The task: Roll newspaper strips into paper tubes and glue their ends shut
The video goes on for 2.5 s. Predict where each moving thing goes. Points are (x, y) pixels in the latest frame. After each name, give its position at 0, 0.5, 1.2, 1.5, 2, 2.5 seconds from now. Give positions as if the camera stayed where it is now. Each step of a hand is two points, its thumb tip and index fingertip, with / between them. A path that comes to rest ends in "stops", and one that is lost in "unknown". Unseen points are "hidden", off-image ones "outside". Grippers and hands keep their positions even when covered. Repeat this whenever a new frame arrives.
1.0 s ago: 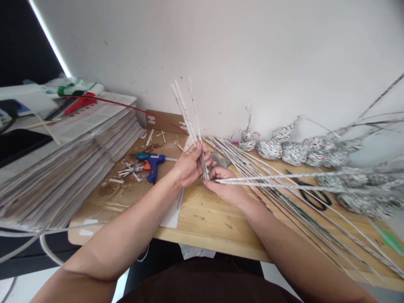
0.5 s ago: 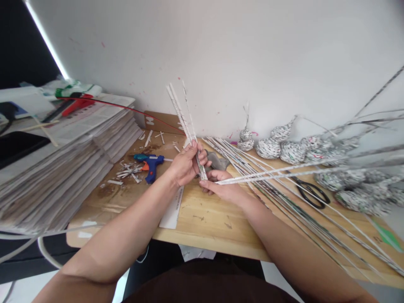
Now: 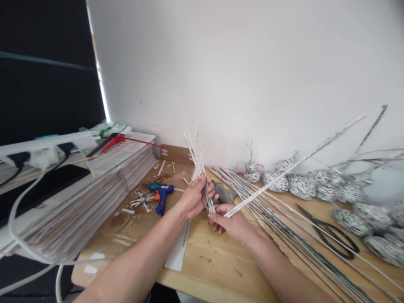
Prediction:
bundle of short paper tubes: (201, 172) (201, 173) (195, 179) (203, 183) (195, 180) (189, 178)
pair of long paper tubes: (289, 168) (284, 165) (274, 246) (271, 254) (256, 235) (255, 229)
left hand: (206, 175)/(210, 182) (205, 174)/(210, 182) (202, 172)/(203, 180) (215, 184)/(219, 188) (207, 176)/(212, 178) (207, 175)/(209, 173)
right hand: (208, 215)/(212, 221) (208, 216)/(214, 221) (228, 199)/(224, 196) (221, 206)/(214, 205) (220, 205)/(211, 198) (218, 206)/(213, 194)

